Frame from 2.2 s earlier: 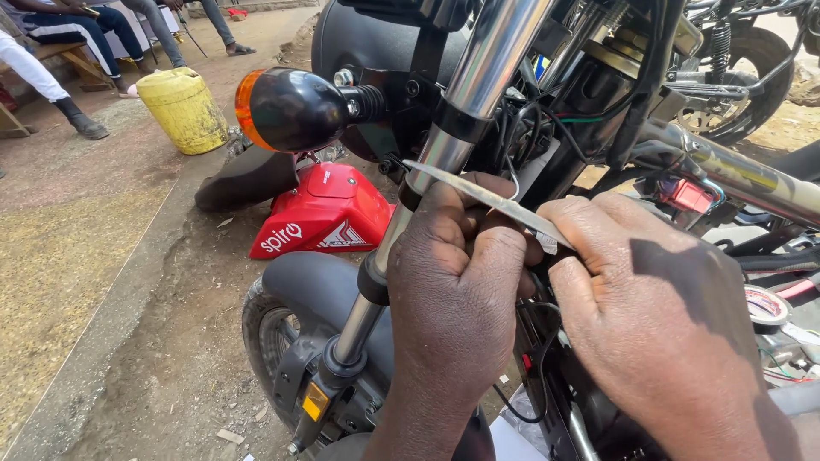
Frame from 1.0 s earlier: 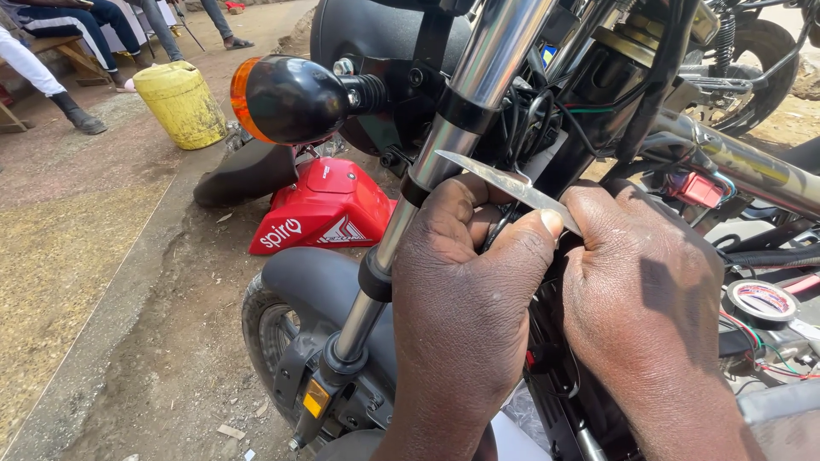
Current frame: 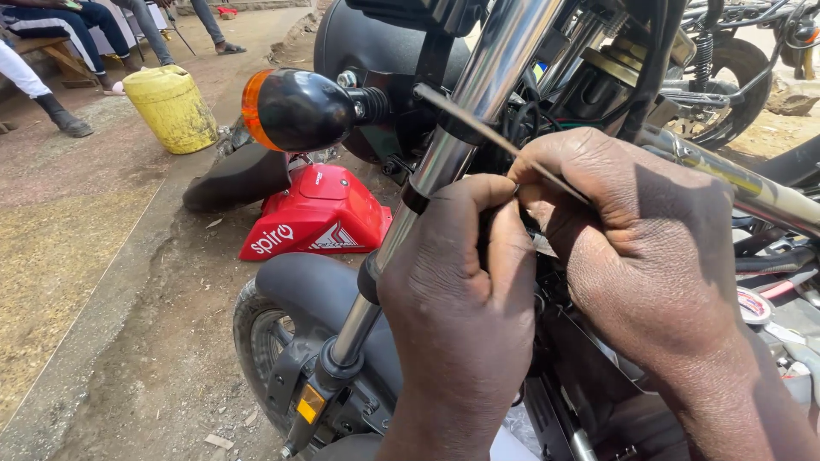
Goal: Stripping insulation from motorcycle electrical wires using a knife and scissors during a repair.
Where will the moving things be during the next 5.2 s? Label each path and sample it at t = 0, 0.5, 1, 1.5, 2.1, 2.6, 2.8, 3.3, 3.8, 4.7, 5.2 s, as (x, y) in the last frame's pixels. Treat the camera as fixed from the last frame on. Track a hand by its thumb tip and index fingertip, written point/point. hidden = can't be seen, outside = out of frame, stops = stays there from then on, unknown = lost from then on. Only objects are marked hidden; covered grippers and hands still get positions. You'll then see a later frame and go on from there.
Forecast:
knife with taped handle: (570, 192) (561, 202) (541, 223) (553, 214) (551, 209) (637, 184) (581, 222) (571, 212) (666, 163) (595, 226) (593, 226)
thin black electrical wire: (515, 195) (506, 204) (520, 203) (514, 226) (510, 223) (505, 213) (521, 204) (524, 212) (513, 206) (483, 195) (489, 200)
left hand: (501, 208)/(510, 194) (495, 215)/(501, 200) (514, 202)/(519, 211) (556, 234)/(538, 189) (549, 226)/(539, 204) (516, 230)/(523, 196) (508, 221)/(523, 197) (517, 228)/(535, 192) (501, 225)/(520, 195) (480, 210)/(480, 207) (483, 216)/(477, 204)
right hand: (556, 202)/(519, 183) (586, 232)/(550, 215) (577, 254)/(564, 244) (565, 215)/(571, 228) (548, 224)/(578, 230) (566, 199)/(561, 184) (547, 206)/(547, 182) (564, 208)/(538, 197) (631, 157)/(616, 151) (567, 244)/(563, 250) (568, 241)/(560, 249)

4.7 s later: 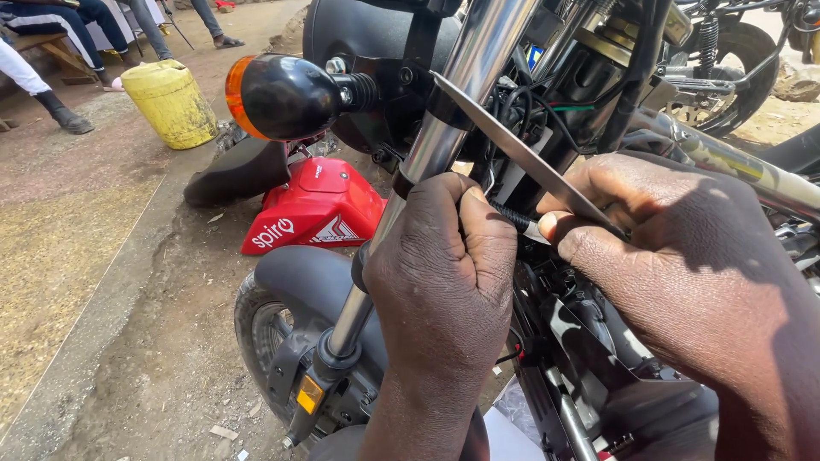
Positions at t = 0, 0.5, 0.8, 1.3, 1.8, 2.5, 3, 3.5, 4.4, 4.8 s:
knife with taped handle: (589, 213) (587, 213) (583, 217) (581, 171) (579, 171) (558, 170) (564, 174) (718, 229) (521, 208) (532, 205)
thin black electrical wire: (474, 182) (481, 187) (478, 184) (507, 186) (511, 193) (504, 191) (515, 191) (496, 183) (499, 178) (481, 199)
left hand: (471, 197)/(472, 194) (475, 203)/(468, 191) (476, 201)/(457, 191) (496, 189)/(507, 192) (512, 204)/(510, 197) (490, 196)/(499, 199) (505, 189)/(510, 185) (486, 194)/(497, 189) (495, 208)/(504, 189) (513, 211)/(497, 201)
right hand: (561, 231)/(557, 237) (562, 228)/(554, 237) (550, 227)/(553, 234) (516, 183)/(507, 182) (516, 185)/(514, 180) (500, 195)/(500, 191) (521, 188)/(513, 196) (706, 192)/(675, 182) (530, 232)/(553, 267) (538, 223)/(566, 258)

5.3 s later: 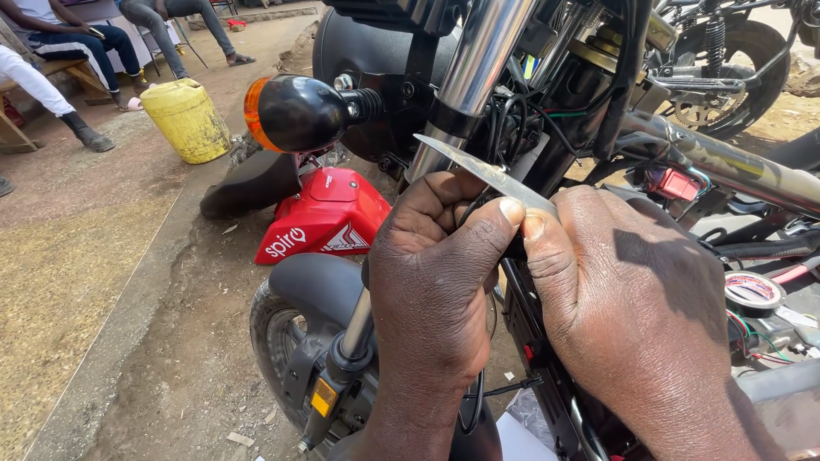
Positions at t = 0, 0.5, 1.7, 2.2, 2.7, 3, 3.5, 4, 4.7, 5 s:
knife with taped handle: (538, 204) (614, 210) (528, 212) (530, 197) (542, 200) (560, 168) (549, 170) (530, 163) stops
thin black electrical wire: (474, 205) (494, 187) (488, 208) (489, 208) (510, 185) (507, 181) (506, 191) stops
left hand: (512, 206)/(498, 189) (487, 201)/(502, 180) (524, 222)/(510, 190) (539, 213)/(517, 181) (497, 191)/(514, 187) (492, 191)/(510, 182) (493, 194)/(510, 185) (504, 196)/(510, 181) stops
right hand: (535, 220)/(576, 251) (553, 217)/(544, 206) (556, 248)/(564, 251) (542, 221)/(560, 230) (550, 237)/(555, 250) (545, 184)/(561, 190) (525, 184)/(575, 210) (539, 166)/(531, 238) (539, 168)/(555, 235) (533, 162)/(538, 253)

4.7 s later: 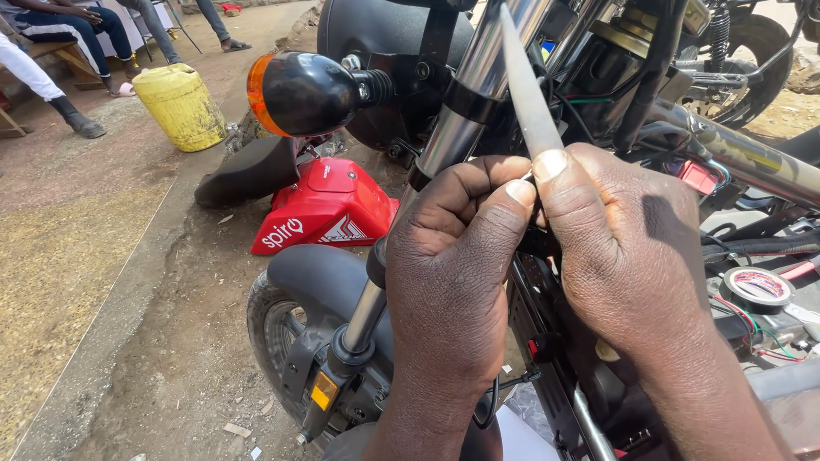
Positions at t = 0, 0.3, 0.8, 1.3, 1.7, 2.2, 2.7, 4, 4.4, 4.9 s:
knife with taped handle: (548, 154) (545, 156) (585, 175) (627, 170) (613, 174) (601, 167) (697, 135) (552, 208) (553, 208) (562, 197)
thin black electrical wire: (525, 177) (528, 176) (523, 172) (531, 212) (528, 220) (530, 183) (538, 183) (505, 215) (510, 215) (514, 210)
left hand: (526, 187)/(528, 173) (524, 184)/(529, 175) (507, 178)/(521, 182) (517, 188)/(542, 206) (528, 191)/(533, 195) (527, 194)/(529, 187) (534, 200)/(539, 172) (544, 225)/(537, 180) (549, 224)/(545, 183) (547, 213)/(546, 180)
right hand: (557, 157)/(571, 227) (551, 151)/(553, 246) (570, 179)/(572, 258) (559, 166)/(554, 180) (526, 169)/(532, 188) (529, 165)/(538, 198) (652, 189)/(657, 227) (548, 223)/(494, 176) (550, 226)/(509, 178) (564, 211)/(558, 159)

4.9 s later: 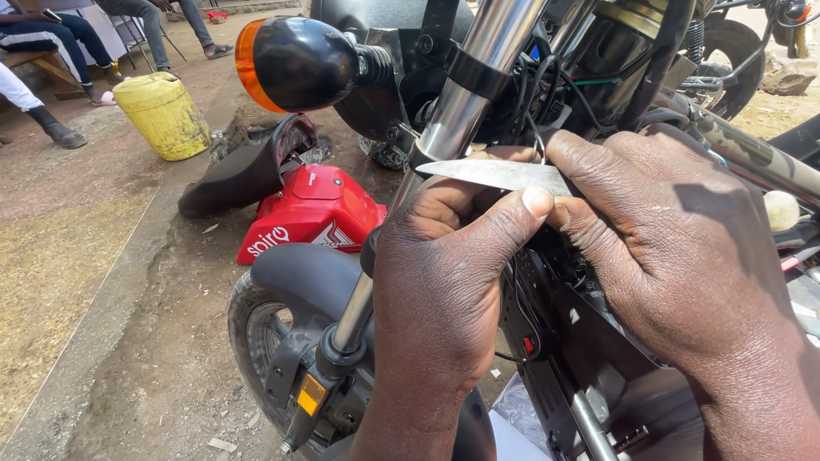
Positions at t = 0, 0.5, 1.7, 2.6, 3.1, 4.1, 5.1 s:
knife with taped handle: (557, 183) (589, 179) (567, 183) (568, 191) (569, 189) (622, 165) (604, 155)
thin black electrical wire: (510, 195) (517, 189) (513, 192) (508, 197) (513, 196) (532, 166) (534, 155)
left hand: (544, 196)/(542, 163) (538, 201)/(536, 165) (543, 194)/(540, 161) (547, 192)/(541, 169) (552, 198)/(549, 172) (535, 176)/(535, 171) (524, 164)/(537, 175)
right hand: (561, 197)/(552, 145) (590, 189)/(556, 163) (564, 192)/(557, 154) (567, 206)/(534, 178) (567, 204)/(540, 190) (544, 157)/(539, 176) (549, 151)/(550, 194)

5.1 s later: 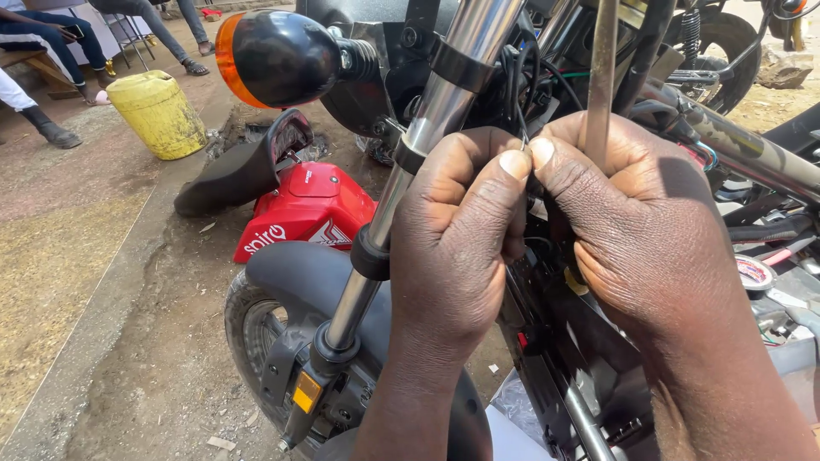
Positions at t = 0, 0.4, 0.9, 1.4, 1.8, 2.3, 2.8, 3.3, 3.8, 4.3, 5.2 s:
knife with taped handle: (596, 147) (766, 179) (553, 186) (556, 179) (563, 175) (569, 166) (571, 177) (606, 178) (656, 133) (597, 159) (608, 152)
thin black electrical wire: (525, 149) (532, 160) (534, 157) (499, 183) (504, 183) (507, 173) (499, 173) (519, 171) (527, 162) (539, 163) (531, 166)
left hand: (514, 157)/(528, 169) (528, 173)/(522, 158) (530, 170)/(524, 155) (535, 193)/(522, 152) (535, 188)/(523, 148) (534, 176)/(525, 145) (523, 171)/(520, 163) (509, 185)/(528, 158) (516, 178)/(528, 152) (523, 176)/(544, 148) (520, 180)/(534, 150)
right hand: (540, 144)/(542, 187) (699, 182)/(647, 135) (566, 199)/(553, 181) (564, 189)/(548, 165) (567, 180)/(560, 155) (567, 172)/(571, 139) (574, 186)/(549, 162) (543, 153)/(545, 137) (623, 145)/(625, 118) (563, 172)/(617, 217) (607, 159)/(604, 224)

